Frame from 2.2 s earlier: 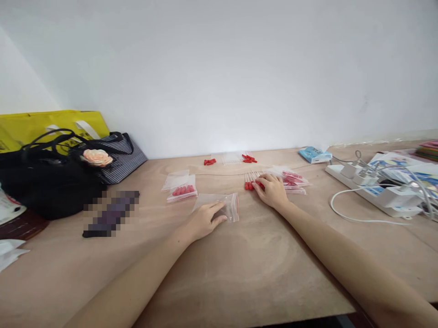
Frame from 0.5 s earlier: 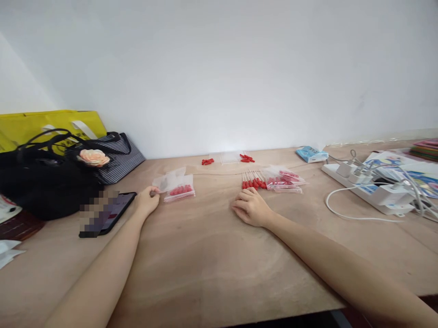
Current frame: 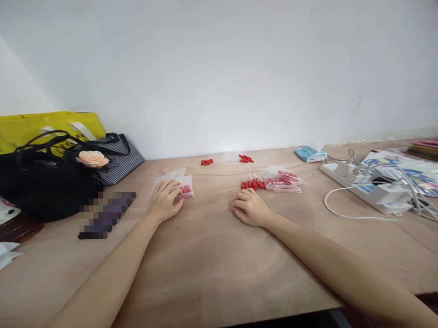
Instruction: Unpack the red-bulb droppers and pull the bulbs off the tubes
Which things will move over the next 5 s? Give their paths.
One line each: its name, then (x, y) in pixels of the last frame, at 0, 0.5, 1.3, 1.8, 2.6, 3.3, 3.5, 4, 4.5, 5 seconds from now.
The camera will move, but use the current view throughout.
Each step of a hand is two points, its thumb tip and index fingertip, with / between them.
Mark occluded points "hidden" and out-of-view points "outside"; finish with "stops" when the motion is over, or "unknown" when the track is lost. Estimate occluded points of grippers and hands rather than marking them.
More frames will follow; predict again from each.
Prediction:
clear zip bag for droppers: (177, 184) (214, 193) (219, 194) (218, 193) (217, 194) (216, 193) (217, 197) (222, 195) (221, 195) (219, 196)
left hand: (183, 198)/(182, 197) (219, 204)/(219, 209) (219, 208)/(220, 210) (220, 209)/(219, 210) (222, 206)/(222, 209) (219, 207)/(222, 211) (212, 199)/(214, 203) (215, 203)/(220, 203) (220, 211)/(222, 215) (221, 215)/(229, 209)
right hand: (234, 209)/(233, 210) (232, 207)/(229, 200) (232, 207)/(230, 208) (228, 209)/(229, 207) (226, 206)/(227, 208) (225, 208)/(224, 212) (223, 214)/(222, 217) (236, 202)/(240, 206) (243, 203)/(232, 196) (231, 206)/(229, 201)

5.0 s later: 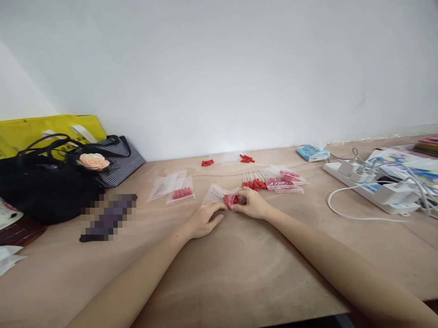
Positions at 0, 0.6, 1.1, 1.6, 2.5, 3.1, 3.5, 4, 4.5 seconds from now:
clear zip bag for droppers: (220, 198) (223, 207) (222, 206) (223, 207) (218, 206) stops
bunch of red-bulb droppers: hidden (227, 208) (226, 205) (231, 202) (255, 177) (240, 179) hidden hidden hidden
single red-bulb dropper: hidden hidden hidden hidden hidden hidden (225, 184) (225, 184) (216, 175)
left hand: (222, 216)/(230, 211) (221, 211)/(224, 203) (221, 208)/(222, 198) (221, 209)/(222, 199) (214, 208)/(215, 199) unknown
right hand: (233, 207)/(231, 203) (237, 220)/(230, 209) (230, 209)/(225, 208) (236, 206)/(231, 204) (260, 177)/(259, 175) (235, 187)/(230, 180) (237, 189)/(237, 190) (238, 189)/(237, 189) (237, 205)/(235, 205)

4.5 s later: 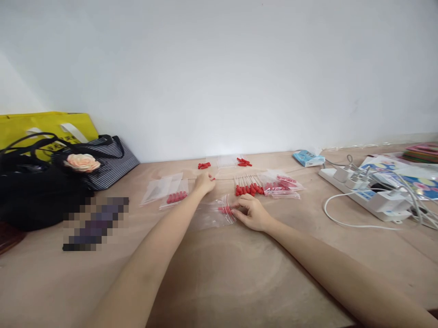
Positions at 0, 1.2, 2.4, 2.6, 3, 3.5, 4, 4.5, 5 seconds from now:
clear zip bag for droppers: (215, 212) (212, 214) (217, 214) (216, 214) (211, 214) (216, 213) (162, 172) (163, 189) (162, 190)
clear zip bag for droppers: (174, 192) (174, 192) (174, 192) (174, 192) (174, 192) (174, 192) (174, 192) (173, 195) (217, 206)
single red-bulb dropper: (213, 179) (234, 188) (234, 188) (234, 188) (234, 188) hidden hidden hidden hidden
small bunch of red-bulb droppers: (224, 210) (226, 212) (239, 208) (253, 191) (253, 182) hidden hidden hidden hidden
left hand: (213, 182)/(213, 179) (214, 220)/(217, 205) (216, 224)/(218, 206) (215, 224)/(218, 208) (226, 232)/(231, 213) (215, 210)/(215, 200) (159, 179)/(154, 180) (161, 194)/(150, 185) (159, 187)/(153, 182)
right hand: (234, 211)/(232, 211) (228, 217)/(229, 215) (240, 213)/(241, 210) (252, 195)/(253, 192) (253, 182)/(248, 182) (241, 194)/(243, 190) (230, 203)/(227, 202) (185, 198)/(190, 201) (234, 212)/(239, 218)

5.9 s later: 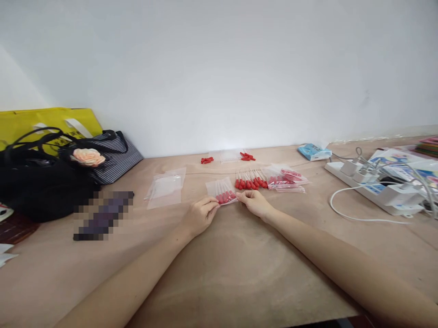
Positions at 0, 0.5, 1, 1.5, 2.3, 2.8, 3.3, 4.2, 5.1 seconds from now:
clear zip bag for droppers: (221, 191) (219, 194) (218, 194) (218, 195) (213, 194) (213, 194) (212, 194) (210, 209) (211, 209)
left hand: (219, 207)/(222, 209) (217, 209)/(218, 213) (218, 211)/(216, 215) (219, 211)/(216, 214) (219, 207)/(219, 211) (219, 207)/(218, 211) (218, 206)/(217, 211) (212, 205)/(215, 201) (211, 214)/(212, 201)
right hand: (236, 194)/(239, 204) (230, 207)/(228, 207) (229, 208)/(230, 208) (233, 206)/(229, 207) (231, 206)/(227, 205) (223, 207)/(221, 209) (221, 208)/(221, 210) (228, 208)/(226, 209) (220, 220)/(219, 207)

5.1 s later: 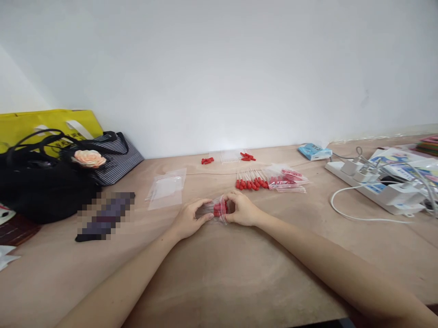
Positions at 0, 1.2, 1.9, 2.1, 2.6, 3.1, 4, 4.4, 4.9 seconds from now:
clear zip bag for droppers: (212, 210) (212, 208) (205, 204) (206, 204) (206, 204) (206, 203) (211, 207) stops
bunch of red-bulb droppers: (218, 208) (227, 203) (246, 169) (234, 178) (232, 181) (231, 185) stops
small bunch of red-bulb droppers: hidden (213, 210) (213, 210) (213, 210) (213, 210) (213, 210) (222, 212) (224, 209) (232, 197)
left hand: (212, 215)/(213, 202) (209, 211)/(209, 200) (202, 209)/(201, 198) (202, 208)/(200, 198) (202, 208)/(201, 198) (203, 208)/(202, 198) (209, 212)/(210, 199) (209, 214)/(212, 200) (210, 220)/(214, 199)
right hand: (221, 220)/(220, 207) (229, 211)/(231, 202) (244, 172)/(244, 166) (231, 182)/(227, 180) (227, 190)/(228, 189) (233, 207)/(229, 204) (225, 214)/(231, 210) (229, 211)/(227, 208) (233, 199)/(233, 195)

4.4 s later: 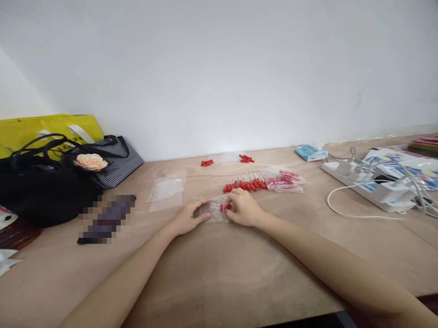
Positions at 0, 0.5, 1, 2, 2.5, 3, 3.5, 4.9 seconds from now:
clear zip bag for droppers: (212, 210) (214, 210) (212, 201) (208, 215) (168, 195) (164, 199) stops
clear zip bag with red-bulb droppers: (283, 175) (283, 175) (283, 175) (283, 175) (283, 175) (282, 175) hidden (217, 215)
small bunch of red-bulb droppers: (224, 207) (232, 195) (247, 174) hidden hidden hidden hidden hidden
left hand: (210, 214)/(212, 201) (210, 220)/(214, 200) (224, 221)/(227, 205) (205, 208)/(201, 207) (167, 193)/(161, 183) (193, 199)/(194, 191) (231, 203)/(223, 185) (212, 220)/(214, 209)
right hand: (229, 211)/(227, 208) (233, 199)/(233, 195) (247, 176)/(245, 172) (234, 194)/(234, 189) (241, 207)/(239, 204) (280, 175)/(282, 173) unknown

